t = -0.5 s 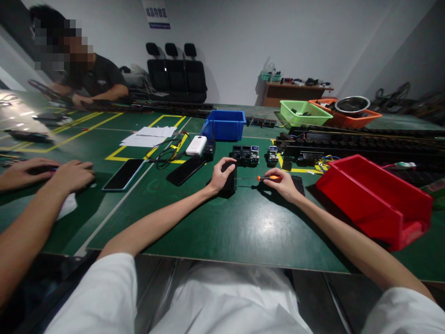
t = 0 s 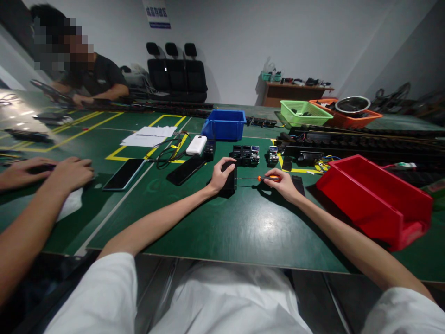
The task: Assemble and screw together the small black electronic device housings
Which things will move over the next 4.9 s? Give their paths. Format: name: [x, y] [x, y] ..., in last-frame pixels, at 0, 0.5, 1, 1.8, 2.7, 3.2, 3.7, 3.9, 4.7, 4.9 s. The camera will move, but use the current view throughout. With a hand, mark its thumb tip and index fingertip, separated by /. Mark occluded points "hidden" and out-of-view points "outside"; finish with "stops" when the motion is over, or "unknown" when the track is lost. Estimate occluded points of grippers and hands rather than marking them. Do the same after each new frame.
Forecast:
left hand: [234, 165]/[235, 161] [235, 165]/[236, 162] [233, 163]/[236, 162] [239, 171]/[242, 166] [241, 175]/[243, 167] [241, 175]/[243, 167] [242, 177]/[244, 168] [242, 177]/[244, 168] [244, 176]/[241, 162] [243, 173]/[240, 163]

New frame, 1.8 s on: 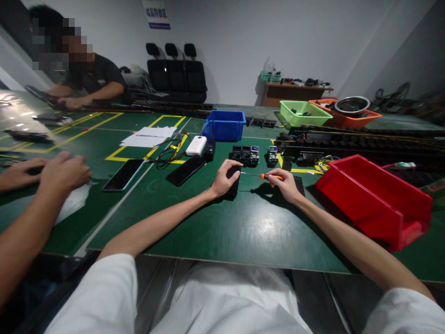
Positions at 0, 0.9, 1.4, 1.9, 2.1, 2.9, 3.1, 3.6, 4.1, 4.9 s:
right hand: [269, 176]/[267, 177] [268, 179]/[268, 177] [269, 179]/[267, 177] [264, 180]/[263, 185] [264, 181]/[263, 183] [263, 186]/[263, 180] [263, 186]/[261, 180] [265, 185]/[261, 178] stops

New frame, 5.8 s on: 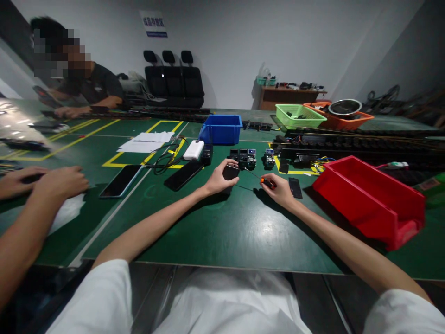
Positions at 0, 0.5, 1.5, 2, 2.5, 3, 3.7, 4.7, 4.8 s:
orange-handled screwdriver: [263, 180] [265, 176] [265, 177] [265, 177] [265, 178] [264, 178] [258, 186] stops
assembled black device: [230, 174] [231, 190] [217, 171] [218, 157] [217, 155] [220, 155] [222, 157] stops
left hand: [238, 180]/[238, 165] [232, 195]/[243, 197] [216, 185]/[220, 174] [218, 169]/[220, 159] [217, 165]/[219, 154] [219, 167]/[221, 157] [223, 170]/[225, 159] [260, 165]/[256, 149] [260, 165]/[257, 150]
right hand: [263, 184]/[262, 179] [265, 180]/[265, 177] [264, 181]/[264, 177] [264, 181]/[264, 178] [264, 181]/[263, 178] [263, 181]/[263, 178] [258, 190]/[256, 187] stops

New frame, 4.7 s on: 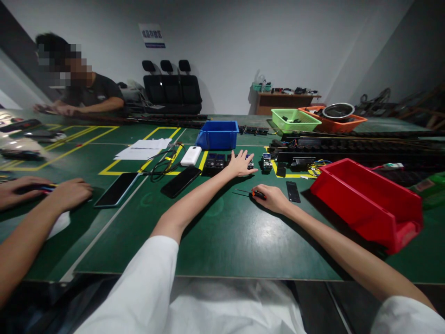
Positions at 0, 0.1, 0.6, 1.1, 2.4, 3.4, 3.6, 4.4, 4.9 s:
orange-handled screwdriver: [254, 193] [254, 193] [257, 195] [263, 182] [259, 191] stops
black housing shell: [240, 165] [240, 165] [241, 170] [241, 188] [233, 200] [232, 196] [230, 195] [233, 197] [234, 197]
circuit board module with small screen: [250, 164] [251, 164] [252, 169] [252, 190] [246, 201] stops
left hand: [257, 170]/[253, 154] [258, 170]/[254, 154] [259, 176]/[256, 160] [260, 203]/[258, 180] [238, 218]/[236, 184] [238, 212]/[231, 181] [235, 200]/[228, 179] [236, 197]/[239, 192] [238, 194]/[240, 193]
right hand: [255, 197]/[252, 193] [255, 197]/[252, 193] [258, 198]/[254, 194] [262, 186]/[261, 181] [257, 193]/[252, 187] [247, 221]/[249, 192] [247, 220]/[251, 189] [247, 219]/[250, 190] [247, 221]/[251, 194]

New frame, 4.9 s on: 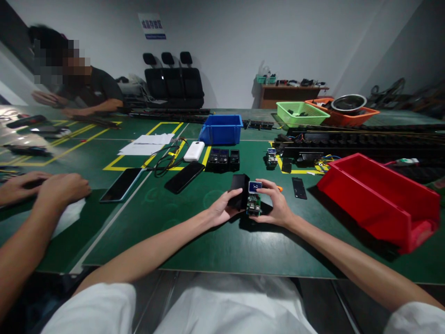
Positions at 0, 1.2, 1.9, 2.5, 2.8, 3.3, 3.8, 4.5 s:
left hand: [242, 191]/[245, 190] [234, 190]/[243, 192] [233, 188]/[241, 187] stops
right hand: [252, 218]/[256, 191] [251, 216]/[256, 183] [250, 214]/[255, 179] [252, 212]/[256, 178] [253, 213]/[257, 179] [252, 212]/[255, 177] [251, 211]/[254, 178] [251, 212]/[252, 182]

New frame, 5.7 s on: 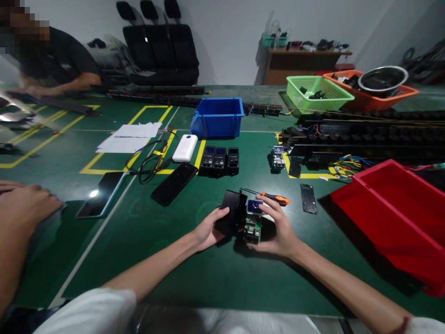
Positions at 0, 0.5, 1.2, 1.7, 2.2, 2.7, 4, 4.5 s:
black housing shell: [231, 213] [231, 200] [232, 200] [231, 200] [230, 195] [230, 197] [227, 192] [228, 194]
circuit board module with small screen: [254, 222] [248, 204] [245, 204] [245, 203] [248, 203] [247, 202] [243, 198] [245, 198]
left hand: [230, 209]/[240, 207] [231, 195]/[241, 193] [232, 194]/[242, 194] [231, 194]/[243, 193] [226, 185]/[239, 192] [228, 185]/[241, 191] [225, 180]/[237, 190] [226, 181]/[235, 196]
right hand: [250, 244]/[259, 206] [240, 223]/[257, 187] [239, 225]/[246, 185] [242, 221]/[254, 180] [244, 220]/[257, 183] [242, 219]/[255, 183] [240, 215]/[247, 182] [242, 217]/[249, 185]

